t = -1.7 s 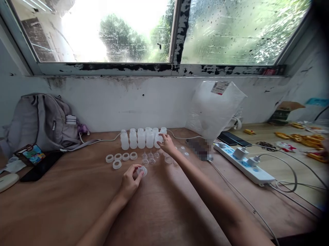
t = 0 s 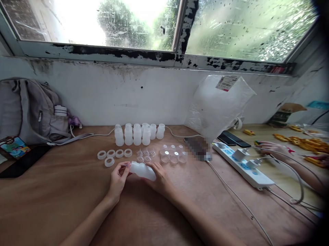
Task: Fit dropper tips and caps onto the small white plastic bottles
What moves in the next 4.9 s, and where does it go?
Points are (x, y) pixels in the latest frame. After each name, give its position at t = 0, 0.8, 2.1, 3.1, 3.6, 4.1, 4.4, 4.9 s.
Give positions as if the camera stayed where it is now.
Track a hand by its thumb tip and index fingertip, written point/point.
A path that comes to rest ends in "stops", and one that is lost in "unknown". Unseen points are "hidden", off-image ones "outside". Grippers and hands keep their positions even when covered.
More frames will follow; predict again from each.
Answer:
white plastic bottle: (144, 172) (143, 175) (138, 185) (136, 190) (136, 191) (134, 177) (136, 181) (135, 182)
screw ring with fitted dropper tip: (132, 167) (131, 169) (126, 177) (125, 178) (126, 177) (132, 160) (138, 162) (147, 169)
left hand: (130, 166)/(130, 163) (128, 166)/(126, 157) (132, 169)/(137, 169) (132, 173)/(132, 174) (133, 175)/(133, 174) (135, 169)/(140, 168) (136, 171)/(140, 170) (137, 173)/(140, 171)
right hand: (144, 179)/(145, 166) (142, 182)/(143, 171) (134, 196)/(136, 179) (132, 203)/(133, 194) (132, 204)/(130, 192) (146, 170)/(141, 170) (169, 157)/(166, 151) (165, 159)/(164, 154)

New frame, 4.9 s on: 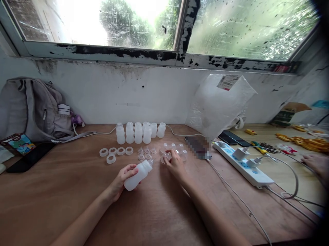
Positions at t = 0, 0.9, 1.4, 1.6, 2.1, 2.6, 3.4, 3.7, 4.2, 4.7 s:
white plastic bottle: (135, 177) (132, 175) (135, 183) (135, 184) (137, 189) (138, 190) (137, 178) (140, 173) (156, 135) (154, 136)
screw ring with fitted dropper tip: (147, 166) (146, 169) (150, 180) (151, 182) (152, 184) (152, 183) (151, 171) (149, 164) (160, 127) (157, 128)
clear dome cap: (166, 158) (152, 168) (154, 179) (155, 181) (155, 182) (156, 181) (154, 170) (153, 161) (162, 125) (157, 125)
left hand: (137, 169)/(140, 168) (136, 170)/(137, 168) (133, 169)/(137, 175) (130, 170)/(133, 178) (130, 174)/(131, 184) (128, 177)/(134, 184) (136, 172)/(138, 172) (142, 178)/(141, 165) (133, 169)/(134, 161) (129, 169)/(133, 162)
right hand: (165, 156)/(165, 152) (154, 161)/(154, 165) (157, 170)/(155, 180) (157, 172)/(155, 182) (158, 176)/(156, 185) (158, 176)/(156, 182) (156, 163)/(154, 163) (151, 163)/(151, 158) (157, 129)/(162, 123) (154, 131)/(158, 124)

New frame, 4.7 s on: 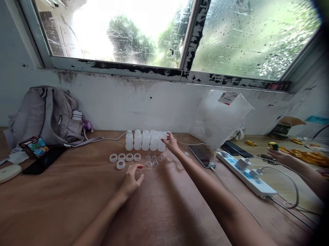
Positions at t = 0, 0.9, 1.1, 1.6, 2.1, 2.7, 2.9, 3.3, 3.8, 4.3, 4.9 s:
white screw ring: (121, 165) (123, 165) (131, 169) (148, 172) (153, 170) (155, 171) (153, 170) (153, 174) stops
clear dropper tip: (156, 163) (156, 163) (157, 166) (156, 169) (157, 169) (157, 170) (154, 170) (153, 173) (153, 174) (154, 175) (154, 176)
left hand: (142, 175)/(144, 168) (126, 168)/(124, 162) (134, 171)/(133, 163) (152, 177)/(148, 168) (157, 176)/(154, 166) (158, 178)/(156, 166) (155, 175)/(155, 166) (153, 176)/(154, 169) (153, 176)/(154, 172) (155, 172)/(155, 174) (154, 172)/(153, 174)
right hand: (162, 139)/(166, 133) (159, 168)/(157, 161) (159, 168)/(158, 165) (158, 172)/(155, 168) (159, 172)/(158, 165) (159, 170)/(156, 167) (157, 172)/(155, 167) (154, 175)/(154, 171) (155, 175)/(155, 173) (155, 172)/(156, 175) (155, 171)/(154, 174)

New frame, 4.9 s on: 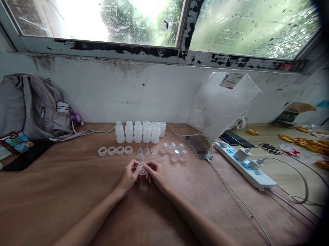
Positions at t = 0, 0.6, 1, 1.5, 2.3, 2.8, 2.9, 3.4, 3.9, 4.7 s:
right hand: (144, 165)/(144, 167) (144, 165)/(144, 169) (143, 165)/(145, 170) (144, 167)/(144, 168) (144, 170)/(146, 171) (145, 167)/(146, 168) (145, 166)/(146, 168) (145, 167)/(147, 170) (145, 168)/(146, 170) (147, 163)/(146, 160)

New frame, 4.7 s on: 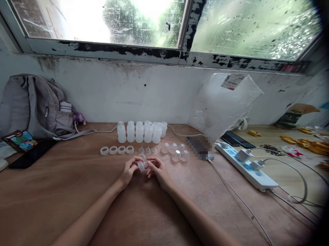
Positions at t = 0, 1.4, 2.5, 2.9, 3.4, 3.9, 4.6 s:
white plastic bottle: (164, 130) (164, 130) (171, 129) (161, 156) (158, 164) (152, 162) (151, 163)
white screw ring: (141, 165) (134, 162) (133, 162) (138, 163) (141, 160) stops
clear dropper tip: (143, 163) (135, 162) (134, 162) (138, 163) (141, 160) (133, 157) (135, 158)
left hand: (139, 165)/(143, 162) (137, 164)/(138, 161) (139, 163)/(138, 160) (141, 163)/(142, 159) (141, 161)/(141, 157) (133, 156)/(135, 156) (136, 158)/(137, 154)
right hand: (148, 162)/(148, 159) (167, 141)/(165, 137) (175, 126)/(175, 125) (165, 152)/(169, 144) (155, 166)/(161, 150) (152, 168)/(154, 157) (153, 168)/(153, 156)

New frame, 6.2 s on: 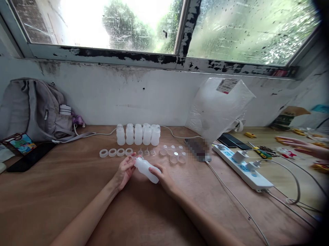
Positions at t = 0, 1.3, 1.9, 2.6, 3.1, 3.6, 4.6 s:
white plastic bottle: (148, 171) (137, 170) (136, 171) (136, 171) (136, 175) (136, 178) (134, 171)
white screw ring: (138, 163) (137, 155) (142, 157) (144, 159) (148, 166) (149, 170) (146, 169)
clear dropper tip: (134, 159) (137, 150) (144, 151) (148, 154) (152, 163) (154, 167) (151, 169)
clear dome cap: (174, 159) (174, 159) (167, 163) (162, 154) (156, 162) (154, 167) (151, 169)
left hand: (136, 159)/(136, 154) (135, 159)/(141, 161) (136, 160)/(140, 161) (137, 161)/(141, 162) (142, 165)/(145, 166) (142, 168)/(147, 170) (130, 161)/(134, 164)
right hand: (150, 168)/(148, 170) (149, 170)/(146, 171) (171, 152)/(175, 159) (167, 156)/(165, 149) (160, 165)/(157, 157) (158, 165)/(155, 162) (155, 169)/(152, 163)

